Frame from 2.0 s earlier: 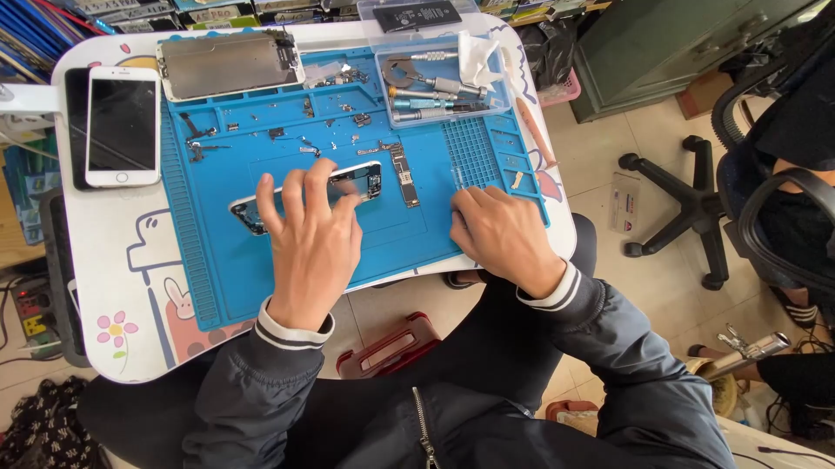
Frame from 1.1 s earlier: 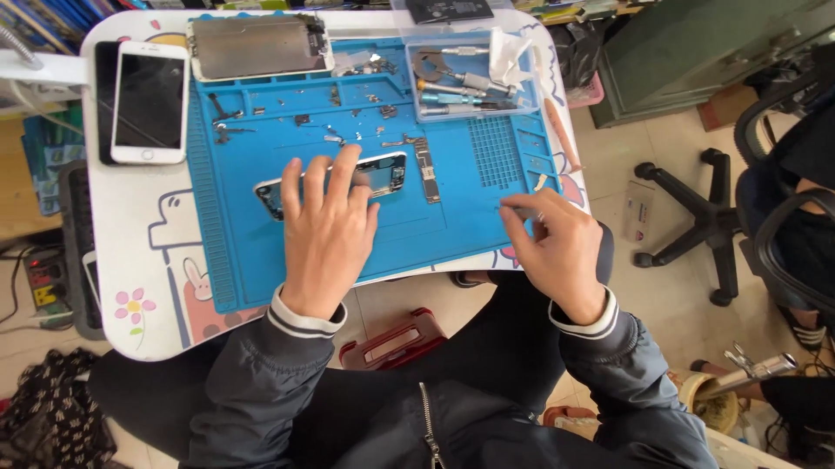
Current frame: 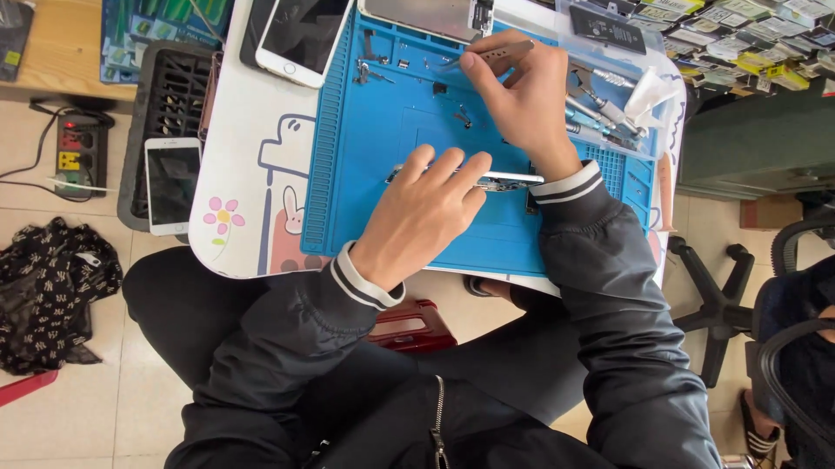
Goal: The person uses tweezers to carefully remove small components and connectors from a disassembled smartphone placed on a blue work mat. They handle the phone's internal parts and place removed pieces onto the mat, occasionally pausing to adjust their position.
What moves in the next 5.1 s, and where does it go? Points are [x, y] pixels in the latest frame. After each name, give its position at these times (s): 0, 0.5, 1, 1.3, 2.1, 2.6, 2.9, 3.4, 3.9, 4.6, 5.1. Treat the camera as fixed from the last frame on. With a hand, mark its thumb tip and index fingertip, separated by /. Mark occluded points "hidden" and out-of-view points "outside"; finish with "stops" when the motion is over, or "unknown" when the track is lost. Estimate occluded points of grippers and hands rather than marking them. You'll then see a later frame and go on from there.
curved metal tweezers: [488, 55] [480, 58] [574, 188] [537, 198] [532, 197] [529, 197] [530, 195] [536, 192] stops
left hand: [473, 185]/[455, 204] [454, 169]/[436, 185] [457, 174]/[454, 173] [471, 178]/[461, 181] [473, 174]/[457, 187] [472, 172]/[458, 190] [474, 171]/[457, 190] [463, 172]/[455, 185] stops
right hand: [465, 55]/[465, 56] [461, 57]/[461, 58] [554, 180]/[543, 188] [515, 198]/[517, 195] [510, 197]/[514, 192] [507, 199]/[510, 193] [507, 197]/[509, 191] [515, 190]/[515, 189] stops

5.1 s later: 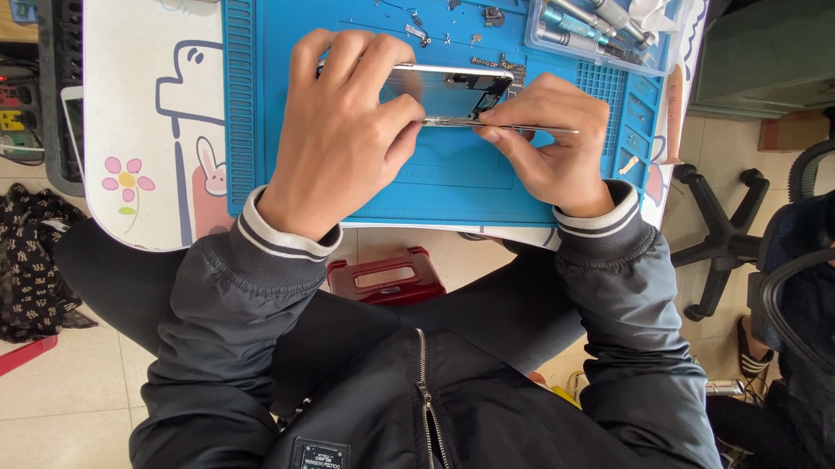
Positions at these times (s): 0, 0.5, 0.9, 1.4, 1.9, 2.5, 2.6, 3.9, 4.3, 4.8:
curved metal tweezers: [509, 126] [504, 128] [498, 134] [492, 136] [496, 132] [503, 131] [499, 134] [490, 133] [518, 131] [524, 136]
left hand: [416, 96]/[404, 120] [418, 96]/[405, 117] [416, 95]/[405, 108] [403, 96]/[402, 111] [395, 95]/[400, 115] [389, 69]/[426, 74] [389, 68]/[436, 63] [393, 67]/[433, 68] [407, 70]/[433, 65] [399, 69]/[432, 69]
right hand: [480, 125]/[480, 124] [476, 128]/[477, 126] [473, 132]/[476, 128] [461, 132]/[465, 128] [466, 132]/[470, 127] [478, 129]/[482, 128] [475, 129]/[482, 128] [469, 134]/[477, 126] [490, 134]/[494, 125] [487, 136]/[485, 143]

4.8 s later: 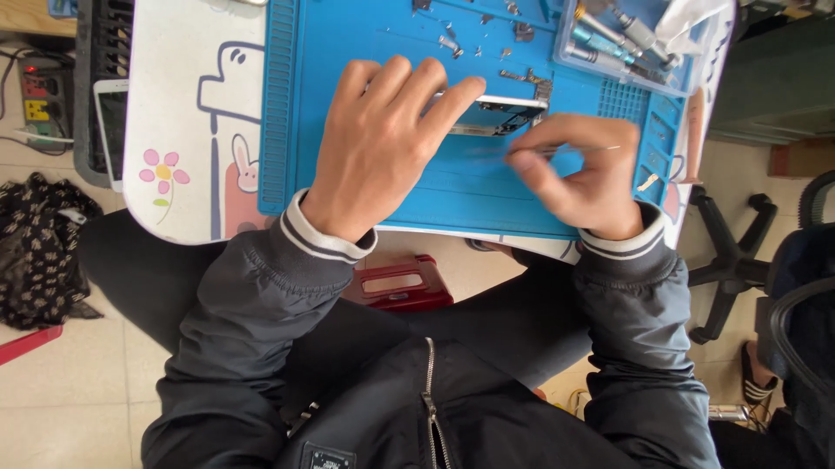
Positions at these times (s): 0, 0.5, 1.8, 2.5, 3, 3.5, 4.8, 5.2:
curved metal tweezers: [551, 150] [574, 147] outside outside outside [598, 85] [576, 153] [553, 159]
left hand: [433, 80]/[466, 81] [431, 81]/[472, 67] [459, 105]/[459, 107] [462, 107]/[466, 96] [473, 109]/[479, 84] [473, 98]/[470, 100] [481, 98]/[476, 108] [479, 96]/[475, 106]
right hand: [515, 148]/[510, 155] [547, 155]/[534, 150] outside outside outside [584, 74]/[557, 88] [544, 143]/[554, 138] [515, 149]/[529, 147]

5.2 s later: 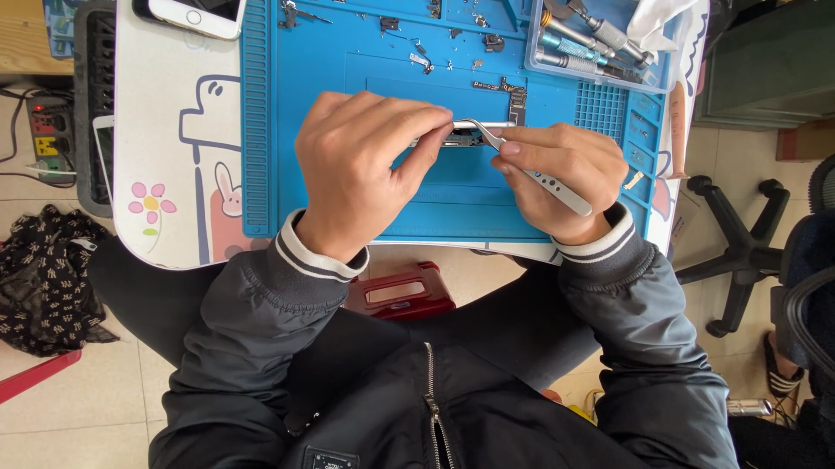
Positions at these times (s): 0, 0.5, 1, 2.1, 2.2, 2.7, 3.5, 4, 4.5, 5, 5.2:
curved metal tweezers: [527, 165] [523, 167] [523, 167] [490, 141] stops
left hand: [448, 110]/[445, 120] [448, 109]/[445, 119] [455, 112]/[450, 120] [408, 118]/[411, 98] [400, 107]/[413, 98] [400, 110]/[414, 98] [407, 116]/[413, 95] [401, 114]/[410, 97] [395, 113]/[412, 97] [395, 114]/[413, 95] [403, 116]/[412, 88]
right hand: [489, 159]/[502, 155] [492, 157]/[498, 157] [491, 162]/[501, 156] [468, 137]/[459, 148] stops

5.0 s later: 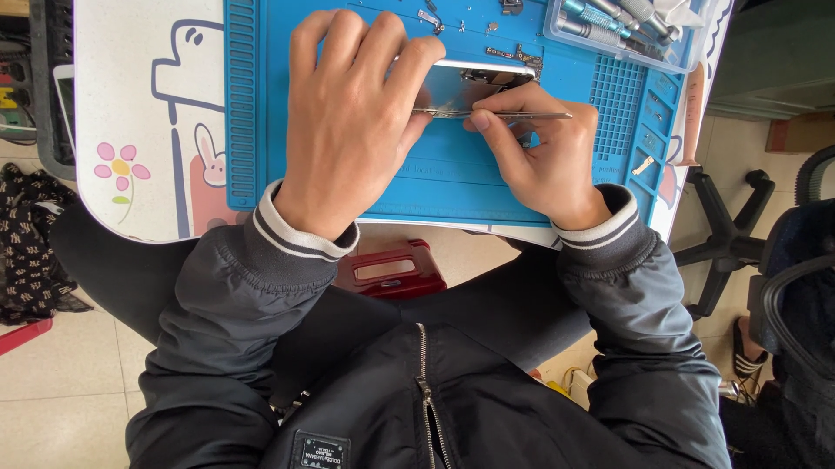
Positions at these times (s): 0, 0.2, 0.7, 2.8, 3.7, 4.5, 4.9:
curved metal tweezers: [502, 115] [501, 115] [667, 152] [591, 198] hidden hidden hidden
gray precision screwdriver: [635, 7] [635, 7] hidden [546, 63] [488, 84] stops
left hand: [402, 77]/[427, 54] [410, 80]/[426, 47] [419, 80]/[425, 49] [420, 90]/[442, 58] [422, 90]/[446, 48] stops
right hand: [481, 109]/[470, 117] [480, 110]/[471, 116] [649, 129]/[638, 117] [610, 49]/[576, 39] [492, 71]/[484, 35] [488, 72]/[481, 36] [486, 69]/[476, 41]

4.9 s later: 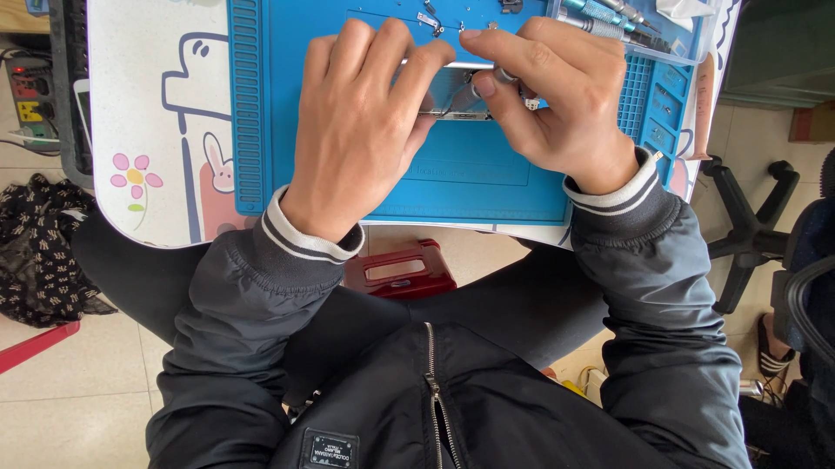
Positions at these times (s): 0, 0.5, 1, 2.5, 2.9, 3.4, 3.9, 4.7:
right hand: [481, 71]/[470, 44] [460, 71]/[461, 35] [460, 75]/[458, 36] [472, 65]/[461, 29] [454, 95]/[447, 23] [486, 64]/[453, 29] [488, 67]/[454, 27] [458, 78]/[450, 45]

